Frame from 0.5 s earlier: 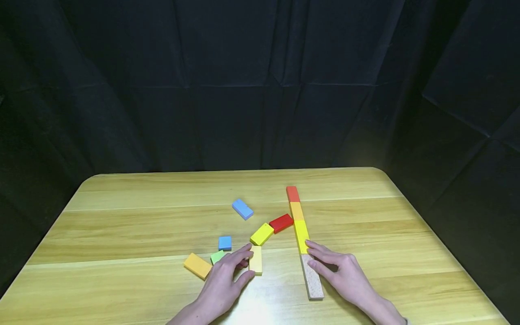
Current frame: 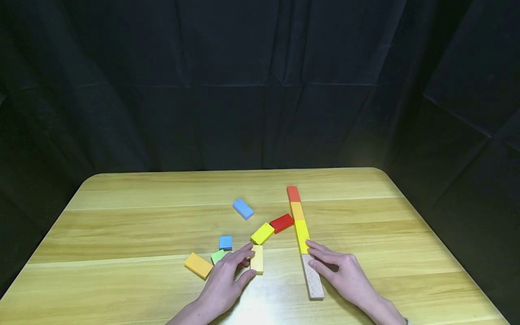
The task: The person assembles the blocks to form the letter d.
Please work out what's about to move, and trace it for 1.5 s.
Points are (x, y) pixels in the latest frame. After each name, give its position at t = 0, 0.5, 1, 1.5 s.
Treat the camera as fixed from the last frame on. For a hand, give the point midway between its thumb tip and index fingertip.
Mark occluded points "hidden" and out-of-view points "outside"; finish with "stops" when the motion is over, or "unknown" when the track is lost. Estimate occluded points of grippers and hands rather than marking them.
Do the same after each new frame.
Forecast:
left hand: (265, 257) (264, 257) (263, 249) (255, 216)

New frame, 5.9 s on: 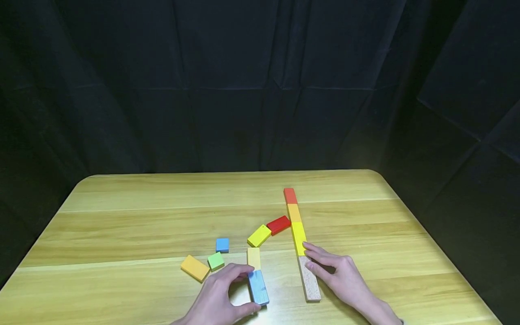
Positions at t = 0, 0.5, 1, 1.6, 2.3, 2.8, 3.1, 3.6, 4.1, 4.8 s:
left hand: (267, 282) (269, 290) (267, 291) (267, 290) (268, 290) (248, 276) (228, 263) (210, 259) (207, 260) (206, 261)

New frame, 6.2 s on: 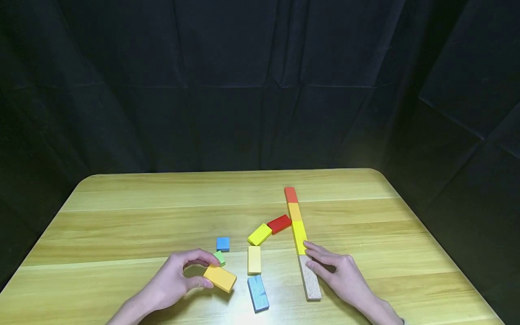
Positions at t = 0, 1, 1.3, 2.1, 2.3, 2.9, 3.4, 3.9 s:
orange rectangular block: (220, 278) (265, 302) (278, 308) (285, 314) stops
left hand: (228, 268) (272, 292) (284, 296) (291, 305) (290, 305) (288, 304) (289, 305) (288, 300)

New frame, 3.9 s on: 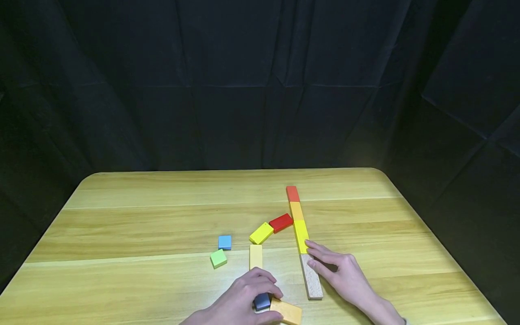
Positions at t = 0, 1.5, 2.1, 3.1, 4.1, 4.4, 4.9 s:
small blue square block: (224, 242) (224, 242) (225, 245) (228, 246) (249, 257) (258, 267) (280, 287)
left hand: (289, 299) (237, 238) (238, 240) (239, 241) (258, 253) (268, 262) (288, 280)

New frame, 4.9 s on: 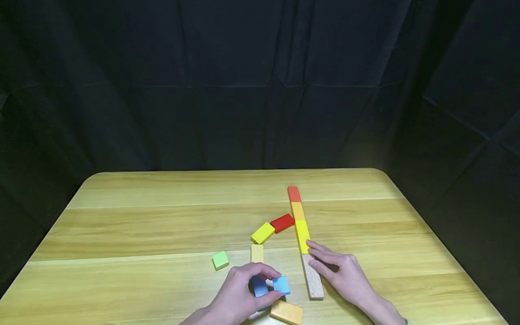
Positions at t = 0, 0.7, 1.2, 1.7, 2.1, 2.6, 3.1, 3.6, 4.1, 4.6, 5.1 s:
small blue square block: (281, 286) (300, 302) (312, 310) (311, 315) stops
left hand: (289, 280) (308, 296) (319, 301) (318, 306) (316, 305) (314, 304) (287, 281) (257, 267) (236, 256) stops

